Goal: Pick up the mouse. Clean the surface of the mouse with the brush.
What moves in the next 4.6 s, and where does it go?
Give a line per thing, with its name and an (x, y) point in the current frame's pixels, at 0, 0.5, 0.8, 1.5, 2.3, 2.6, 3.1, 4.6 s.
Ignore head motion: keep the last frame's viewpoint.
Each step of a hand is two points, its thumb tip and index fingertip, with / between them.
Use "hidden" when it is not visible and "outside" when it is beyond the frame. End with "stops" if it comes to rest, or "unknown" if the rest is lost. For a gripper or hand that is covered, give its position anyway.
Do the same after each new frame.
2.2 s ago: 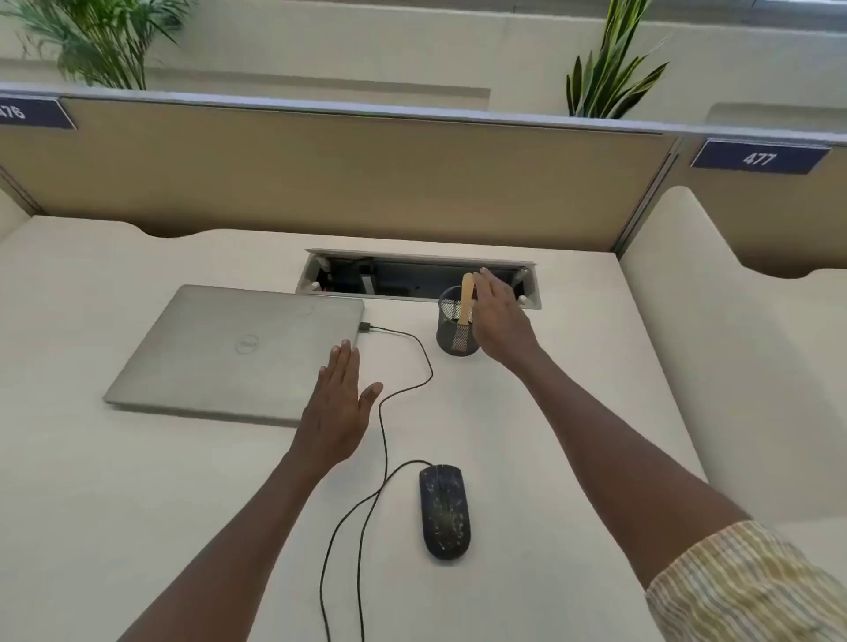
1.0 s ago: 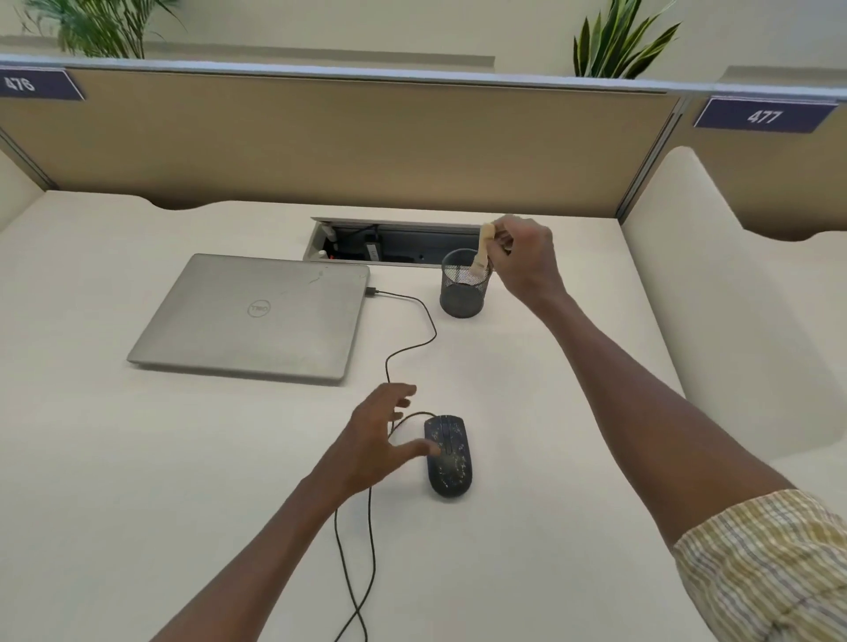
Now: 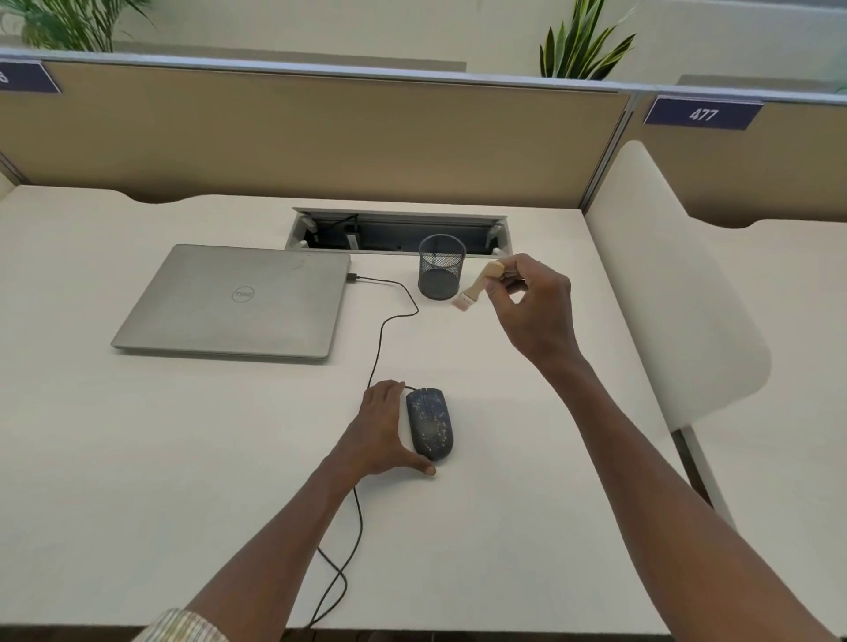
small wooden-handled brush: (478, 286) (475, 290) (484, 292) (478, 356) (496, 519) outside outside outside
dark wired computer mouse: (429, 424) (429, 424) (430, 424) (406, 439) (391, 549) outside outside outside
left hand: (440, 472)/(401, 384) (442, 470)/(409, 386) (441, 467)/(414, 388) (417, 498)/(398, 406) outside/(370, 503) outside/(332, 637) outside outside
right hand: (493, 278)/(492, 274) (490, 285)/(489, 279) (498, 286)/(499, 280) (498, 352)/(495, 348) (526, 527)/(515, 533) outside outside outside

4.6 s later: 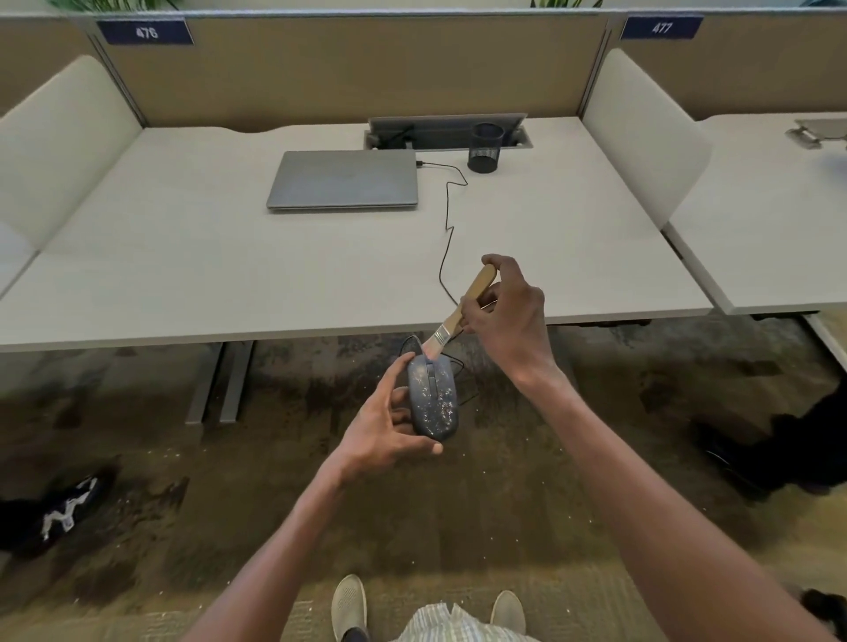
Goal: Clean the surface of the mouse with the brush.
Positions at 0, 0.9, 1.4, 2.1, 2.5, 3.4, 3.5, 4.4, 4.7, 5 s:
small wooden-handled brush: (461, 311) (446, 293) (458, 293) (454, 292) (457, 293) (463, 298) (460, 296) (469, 292) (464, 306) (472, 297)
dark wired computer mouse: (433, 396) (417, 378) (419, 377) (415, 367) (420, 365) (427, 358) (427, 358) (429, 353) stops
left hand: (439, 454)/(415, 357) (426, 436)/(399, 343) (432, 433)/(400, 341) (431, 421)/(394, 330) (433, 419)/(397, 329) (441, 409)/(404, 320) (443, 409)/(405, 319) (444, 405)/(408, 312) stops
right hand: (469, 296)/(486, 257) (452, 280)/(468, 239) (464, 279)/(482, 236) (460, 278)/(482, 233) (463, 277)/(487, 232) (468, 286)/(487, 241) (462, 284)/(484, 238) (472, 279)/(495, 233) (466, 294)/(489, 246) (474, 285)/(503, 236)

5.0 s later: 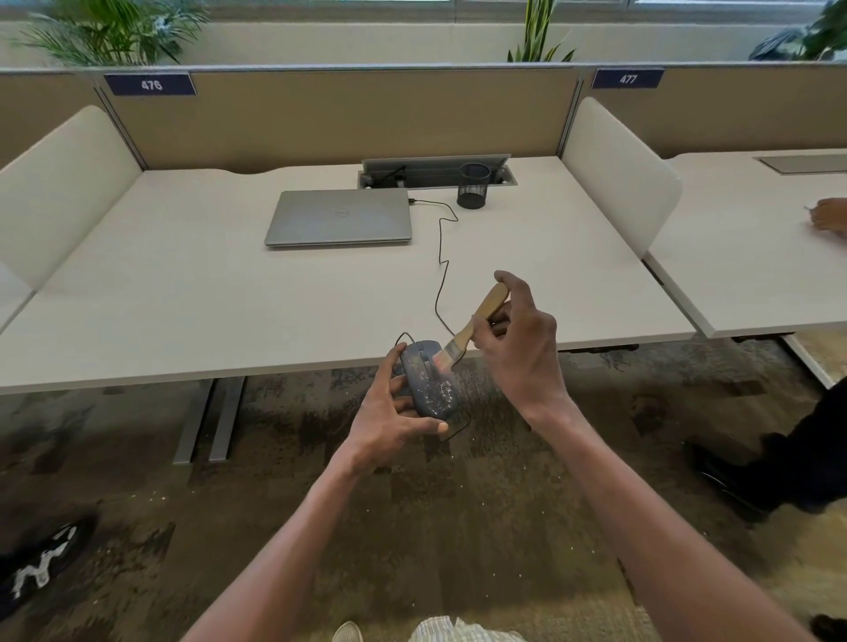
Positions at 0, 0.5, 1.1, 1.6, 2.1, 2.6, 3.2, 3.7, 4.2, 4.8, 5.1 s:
small wooden-handled brush: (471, 328) (476, 334) (472, 364) (477, 348) (481, 334) (490, 330) (489, 347) (481, 324) (487, 360) (473, 366) (463, 350)
left hand: (447, 431)/(407, 341) (446, 431)/(402, 345) (447, 418)/(398, 336) (446, 416)/(399, 334) (446, 416)/(401, 333) (445, 416)/(402, 332) (449, 426)/(405, 334) (451, 435)/(415, 340) (443, 427)/(400, 334) (438, 439)/(401, 342) (439, 449)/(406, 350)
right hand: (473, 317)/(499, 271) (480, 322)/(505, 277) (476, 357)/(492, 323) (480, 340)/(502, 304) (485, 324)/(508, 288) (499, 317)/(519, 282) (519, 340)/(511, 320) (509, 325)/(502, 309) (527, 353)/(504, 345) (506, 354)/(487, 344) (490, 336)/(475, 326)

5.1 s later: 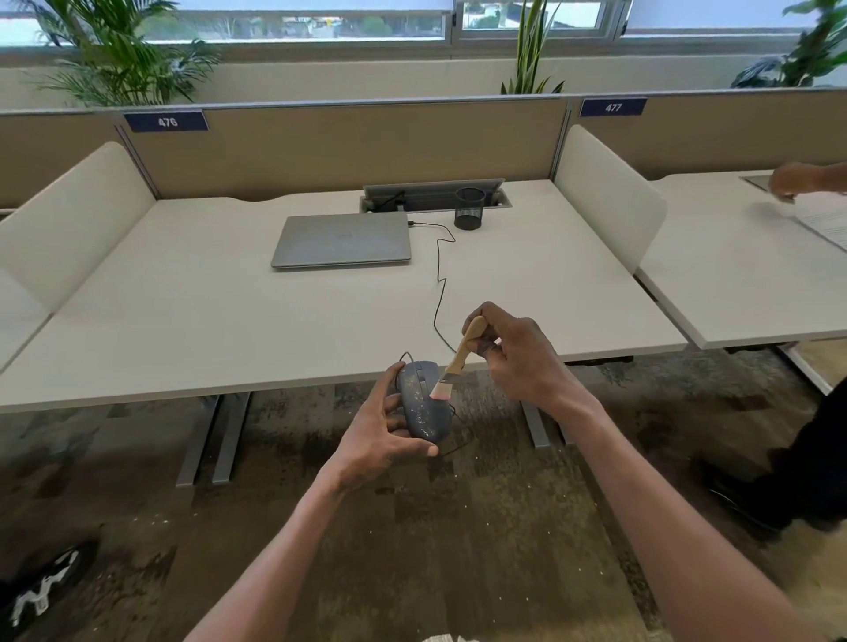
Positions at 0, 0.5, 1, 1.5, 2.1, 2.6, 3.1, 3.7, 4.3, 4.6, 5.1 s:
small wooden-handled brush: (458, 359) (450, 331) (448, 351) (438, 352) (447, 360) (458, 348) (462, 377) (459, 378) (469, 342) (463, 325) (471, 319)
dark wired computer mouse: (425, 401) (434, 409) (411, 382) (408, 378) (406, 372) (405, 369) (403, 364) (401, 363) (430, 386) (441, 400) (435, 388)
left hand: (437, 455)/(405, 361) (440, 464)/(414, 366) (434, 432)/(392, 347) (430, 425)/(386, 344) (428, 415)/(383, 337) (427, 416)/(382, 336) (426, 411)/(379, 334) (432, 410)/(378, 333) (442, 440)/(414, 346) (447, 453)/(427, 356) (445, 442)/(423, 346)
right hand: (483, 345)/(468, 335) (472, 323)/(458, 316) (472, 336)/(455, 334) (461, 342)/(443, 342) (475, 356)/(452, 354) (481, 349)/(461, 340) (488, 374)/(466, 370) (484, 376)/(464, 372) (494, 332)/(478, 323) (491, 315)/(472, 309) (489, 304)/(485, 299)

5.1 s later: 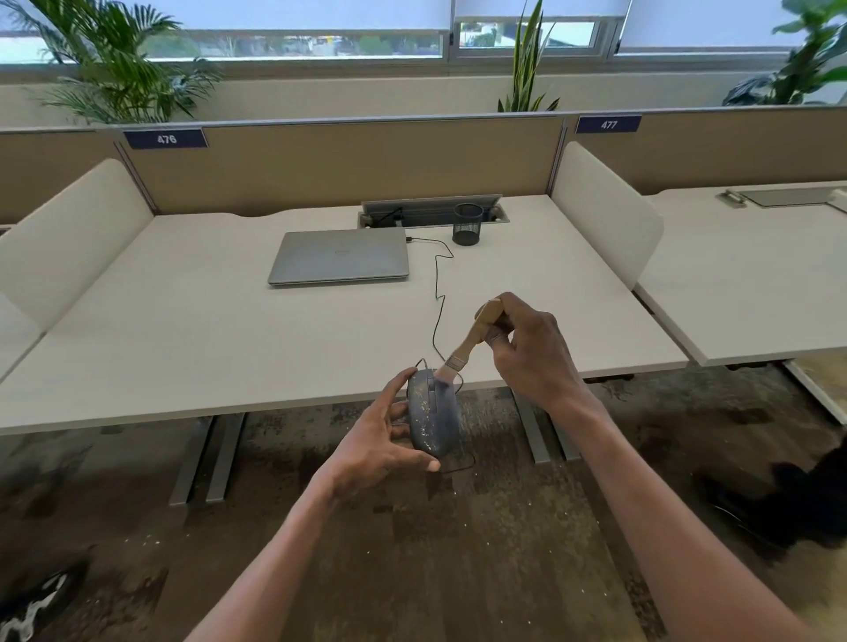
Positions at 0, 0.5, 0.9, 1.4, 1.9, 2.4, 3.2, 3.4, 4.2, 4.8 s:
small wooden-handled brush: (470, 343) (481, 339) (475, 355) (478, 359) (478, 364) (485, 364) (491, 375) (501, 380) (449, 370) (414, 379)
dark wired computer mouse: (433, 413) (432, 410) (446, 407) (458, 409) (454, 413) (444, 401) (438, 402) (441, 404) (471, 424) (463, 427)
left hand: (443, 470)/(420, 369) (443, 468)/(421, 367) (458, 467)/(436, 364) (466, 468)/(445, 376) (497, 464)/(438, 378) (464, 441)/(422, 386) (441, 440)/(405, 394) (442, 443)/(406, 396) (465, 458)/(439, 408) (453, 463)/(427, 419)
right hand: (488, 328)/(483, 323) (499, 326)/(495, 320) (486, 345)/(487, 350) (477, 359)/(481, 363) (477, 367)/(479, 369) (482, 366)/(483, 369) (494, 376)/(495, 377) (513, 364)/(515, 364) (455, 347)/(447, 307) (410, 352)/(396, 311)

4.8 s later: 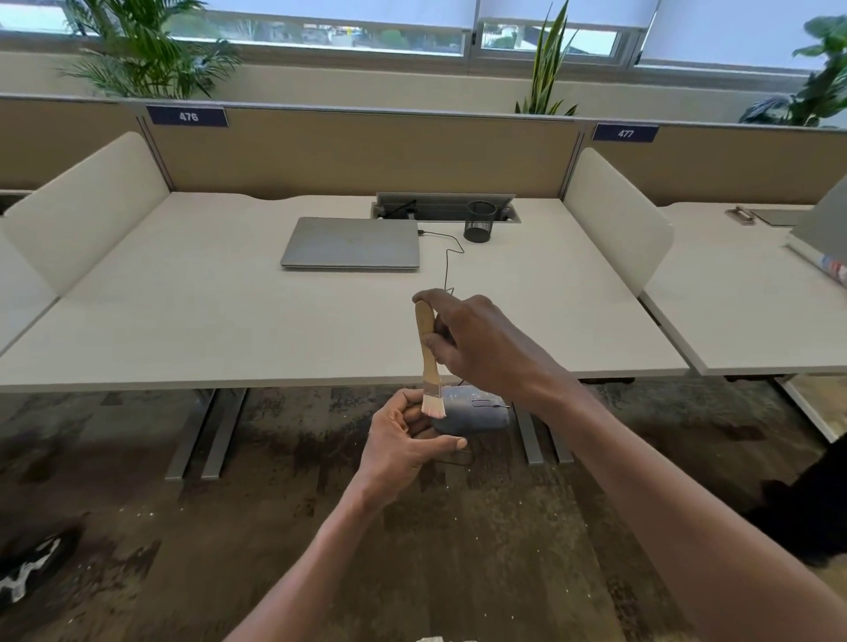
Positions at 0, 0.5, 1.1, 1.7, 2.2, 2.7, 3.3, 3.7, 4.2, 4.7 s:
small wooden-handled brush: (429, 359) (426, 350) (421, 341) (424, 327) (442, 320) (455, 325) (440, 333) (449, 327) stops
dark wired computer mouse: (470, 410) (465, 410) (461, 405) (452, 394) (453, 395) (452, 399) (442, 394) (442, 397) (442, 403) (440, 407)
left hand: (459, 444)/(435, 401) (453, 441)/(432, 403) (451, 435)/(430, 396) (449, 419)/(422, 382) (448, 426)/(425, 381) (450, 428)/(425, 386) (439, 420)/(413, 380) (438, 426)/(415, 381) (441, 435)/(417, 387) (438, 443)/(415, 392)
right hand: (426, 332)/(415, 292) (426, 321)/(420, 291) (419, 318)/(413, 293) (428, 307)/(418, 270) (450, 296)/(442, 262) (463, 298)/(464, 286) (448, 311)/(443, 274) (460, 308)/(455, 276) (458, 305)/(453, 272) (463, 305)/(459, 284)

